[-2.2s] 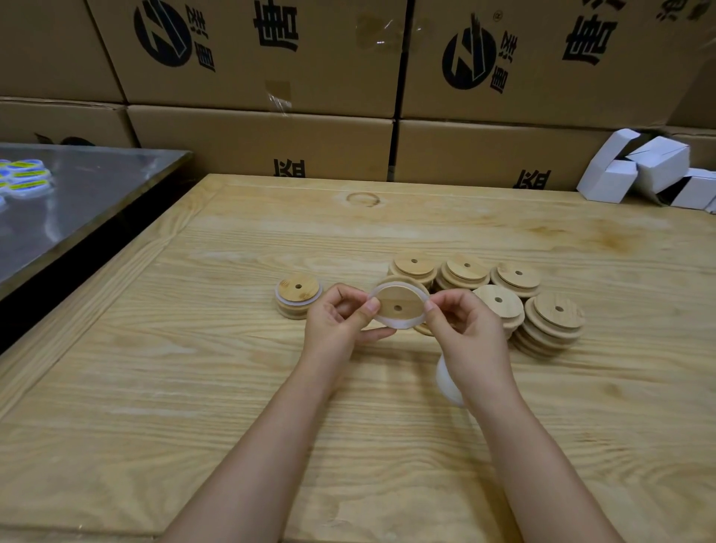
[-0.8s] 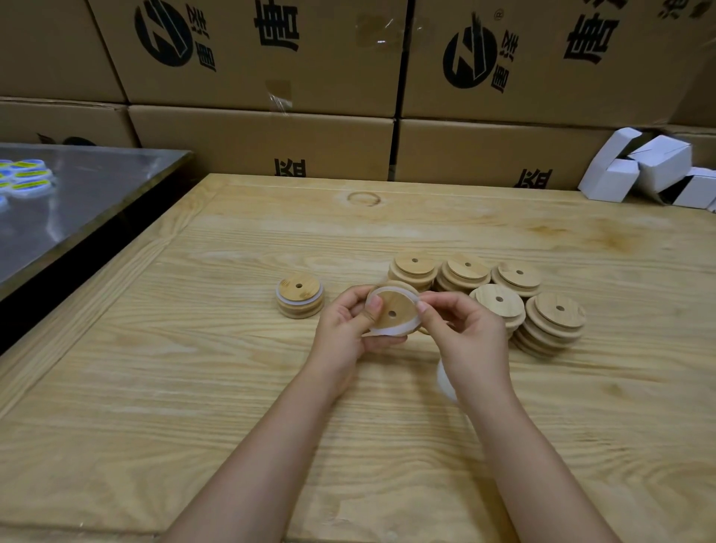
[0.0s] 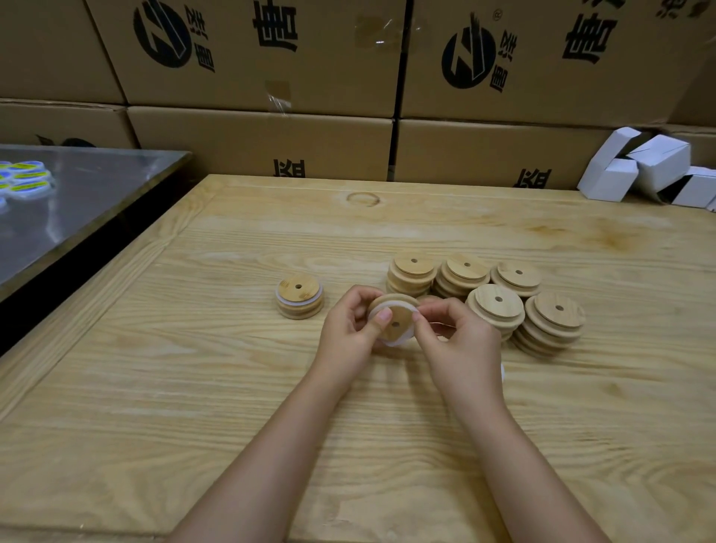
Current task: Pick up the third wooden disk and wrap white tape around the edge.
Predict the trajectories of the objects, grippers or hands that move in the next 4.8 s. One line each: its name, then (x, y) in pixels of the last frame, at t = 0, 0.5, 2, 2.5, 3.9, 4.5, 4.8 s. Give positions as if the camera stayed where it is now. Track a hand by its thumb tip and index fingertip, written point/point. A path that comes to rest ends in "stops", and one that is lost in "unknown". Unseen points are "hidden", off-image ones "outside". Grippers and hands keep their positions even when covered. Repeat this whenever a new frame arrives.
wooden disk with center hole: (395, 320) (389, 314) (400, 327) (397, 324) (385, 323) (370, 328) (368, 334)
translucent white ring: (395, 322) (389, 317) (400, 329) (397, 325) (388, 326) (371, 328) (369, 334)
left hand: (388, 310)/(386, 300) (382, 303)/(383, 290) (397, 315)/(395, 304) (389, 314)/(387, 301) (376, 307)/(388, 307) (373, 312)/(388, 315) (372, 316)/(391, 320)
right hand: (413, 315)/(412, 312) (408, 314)/(406, 313) (418, 312)/(414, 307) (415, 312)/(415, 311) (416, 317)/(404, 303) (417, 332)/(403, 320) (399, 330)/(397, 329)

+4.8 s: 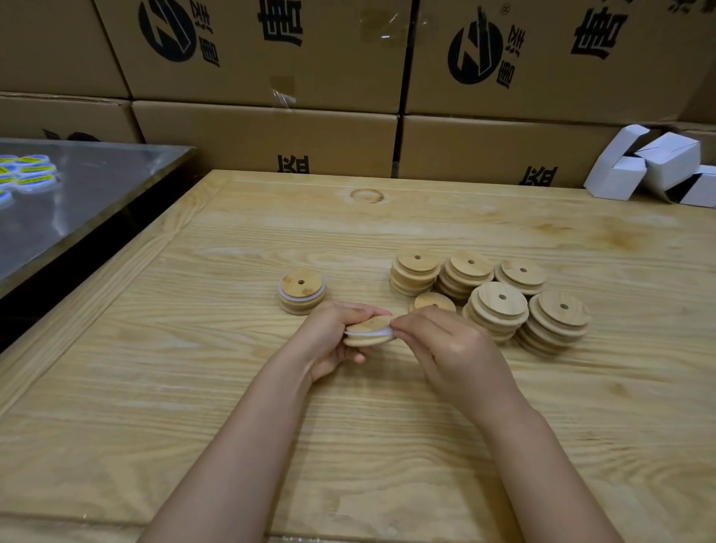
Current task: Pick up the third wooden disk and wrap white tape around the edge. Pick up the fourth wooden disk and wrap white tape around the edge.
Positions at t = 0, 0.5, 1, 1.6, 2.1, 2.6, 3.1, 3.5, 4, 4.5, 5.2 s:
wooden disk with center hole: (370, 330) (374, 331) (371, 332) (295, 270) (300, 276) stops
translucent white ring: (371, 330) (374, 331) (371, 331) (295, 273) (301, 280) stops
wooden disk with center hole: (433, 307) (433, 307) (433, 307) (433, 307) (433, 307) (433, 309) (394, 332) (393, 332) (366, 305) (369, 312) (391, 305)
translucent white ring: hidden hidden hidden hidden hidden hidden hidden hidden hidden (464, 359) (399, 325)
left hand: (374, 312)/(393, 317) (374, 316)/(391, 322) (375, 311)/(395, 318) (304, 269)/(279, 248) (317, 283)/(280, 256) (334, 276)/(329, 255) (393, 339)/(403, 306) (406, 350)/(398, 311) (386, 327)/(375, 270) (386, 333)/(379, 283) (383, 302)/(386, 282)
right hand: (402, 327)/(399, 326) (403, 332)/(405, 334) (408, 329)/(403, 328) (417, 321)/(414, 322) (416, 324)/(415, 327) (395, 348)/(410, 320) (391, 353)/(387, 351) (463, 344)/(439, 323) (472, 345)/(456, 336) (477, 338)/(457, 326) (416, 308)/(414, 305)

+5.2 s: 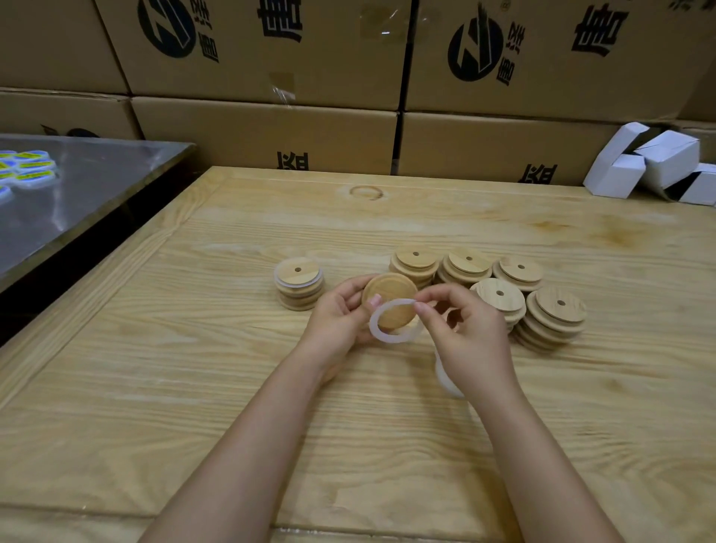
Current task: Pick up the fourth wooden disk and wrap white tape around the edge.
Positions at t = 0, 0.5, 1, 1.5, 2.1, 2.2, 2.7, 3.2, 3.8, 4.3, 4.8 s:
wooden disk with center hole: (389, 300) (409, 320) (408, 318) (408, 317) (406, 314) (406, 314) (397, 300) (392, 301) (394, 318) (388, 310) (386, 327)
translucent white ring: (397, 320) (411, 320) (409, 317) (408, 317) (406, 317) (405, 319) (395, 304) (392, 303) (391, 320) (388, 313) (386, 329)
left hand: (381, 297)/(384, 278) (398, 308)/(391, 301) (388, 300)/(384, 306) (387, 302)/(381, 308) (384, 300)/(380, 306) (386, 299)/(381, 305) (378, 295)/(369, 297) (376, 295)/(367, 299) (390, 308)/(391, 300) (380, 297)/(382, 290) (394, 307)/(400, 308)
right hand: (414, 303)/(412, 300) (425, 296)/(424, 298) (430, 298)/(426, 297) (432, 296)/(428, 298) (429, 298)/(426, 298) (427, 299)/(425, 298) (421, 296)/(422, 299) (420, 297)/(420, 303) (408, 305)/(413, 310) (410, 306)/(411, 306) (406, 312)/(407, 314)

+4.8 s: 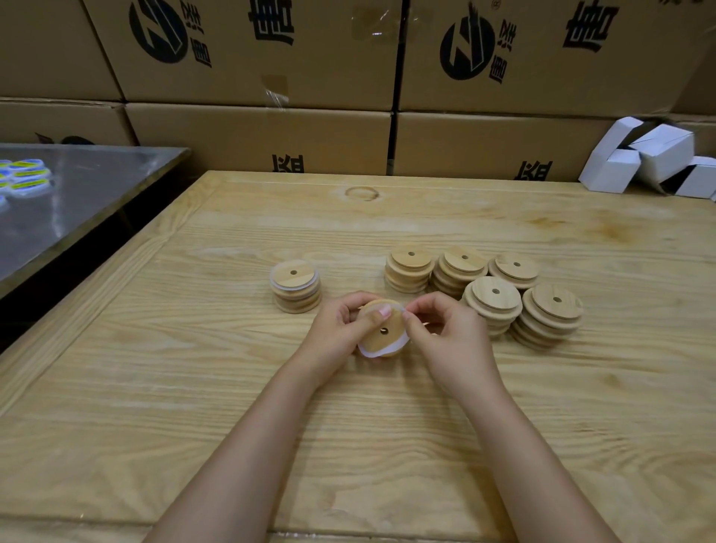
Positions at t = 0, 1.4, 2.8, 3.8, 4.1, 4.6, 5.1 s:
wooden disk with center hole: (383, 328) (390, 324) (390, 318) (386, 309) (384, 309) (375, 315) (365, 299)
translucent white ring: (383, 329) (390, 326) (390, 320) (386, 312) (385, 311) (375, 315) (365, 299)
left hand: (389, 308)/(396, 308) (387, 302)/(392, 296) (387, 307)/(390, 295) (379, 300)/(377, 288) (376, 297)/(374, 285) (370, 292)/(383, 292) (367, 285)/(371, 276)
right hand: (402, 312)/(403, 314) (404, 306)/(404, 306) (407, 307)/(406, 307) (410, 303)/(409, 300) (405, 303)/(407, 302) (406, 309)/(395, 299) (392, 321)/(384, 291)

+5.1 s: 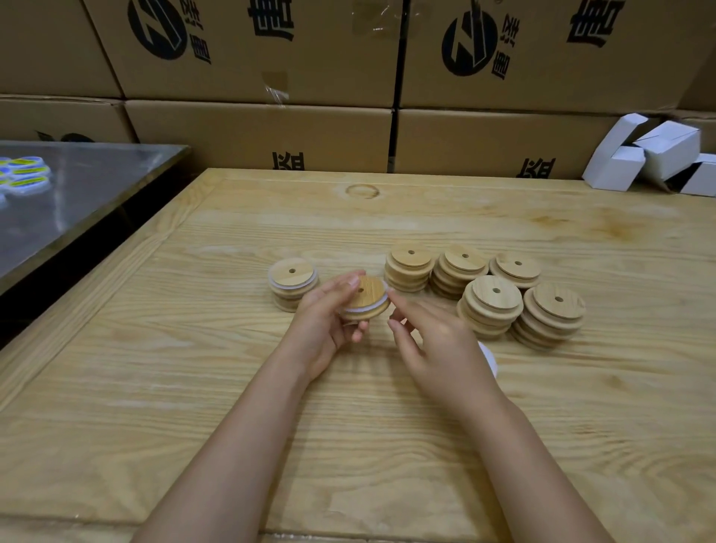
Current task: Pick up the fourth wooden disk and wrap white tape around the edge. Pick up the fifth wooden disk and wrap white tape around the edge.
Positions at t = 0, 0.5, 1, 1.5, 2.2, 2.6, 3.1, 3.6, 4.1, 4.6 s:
wooden disk with center hole: (364, 298) (288, 263) stops
translucent white ring: (364, 298) (288, 264) stops
pale wooden disk with center hole: (494, 293) (494, 293) (494, 293) (492, 295) (384, 305) (386, 299) (391, 309) (396, 311) (404, 315) (403, 321)
translucent white ring: hidden hidden hidden hidden hidden hidden (459, 362) (409, 319) (410, 320) (404, 321)
left hand: (365, 284)/(370, 275) (311, 273)/(265, 247) (300, 264)/(241, 240) (346, 295)/(361, 288) (376, 290)/(389, 297) (375, 298)/(373, 292) (381, 303)/(381, 296) (385, 311)/(386, 288) (388, 312)/(395, 284) (396, 312)/(390, 307)
right hand: (391, 321)/(383, 290) (403, 311)/(395, 303) (443, 302)/(448, 278) (483, 319)/(477, 295) (386, 311)/(376, 315) (452, 332)/(417, 319) (465, 336)/(444, 326) (428, 314)/(422, 312) (420, 298)/(418, 298) (416, 300)/(414, 297)

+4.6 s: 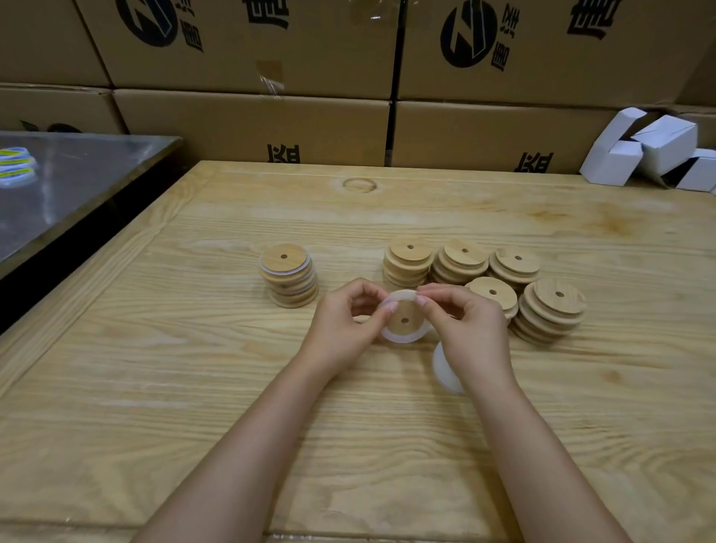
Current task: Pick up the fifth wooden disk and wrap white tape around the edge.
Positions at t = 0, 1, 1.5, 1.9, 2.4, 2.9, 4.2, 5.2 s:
pale wooden disk with center hole: (404, 317) (397, 315) (399, 314) (397, 302) (392, 293) (388, 302) (371, 299) (372, 300)
translucent white ring: (404, 317) (398, 320) (399, 321) (397, 306) (392, 296) (388, 305) (372, 303) (373, 304)
left hand: (395, 308)/(390, 302) (378, 300)/(374, 303) (382, 310)/(377, 307) (378, 306)/(370, 302) (371, 296)/(360, 295) (379, 302)/(377, 274) (367, 283)/(367, 286) (369, 279)/(367, 281)
right hand: (416, 296)/(415, 293) (418, 298)/(415, 295) (419, 302)/(416, 299) (417, 298)/(416, 293) (418, 290)/(421, 296) (408, 302)/(410, 299) (393, 305)/(396, 305) (397, 310)/(400, 311)

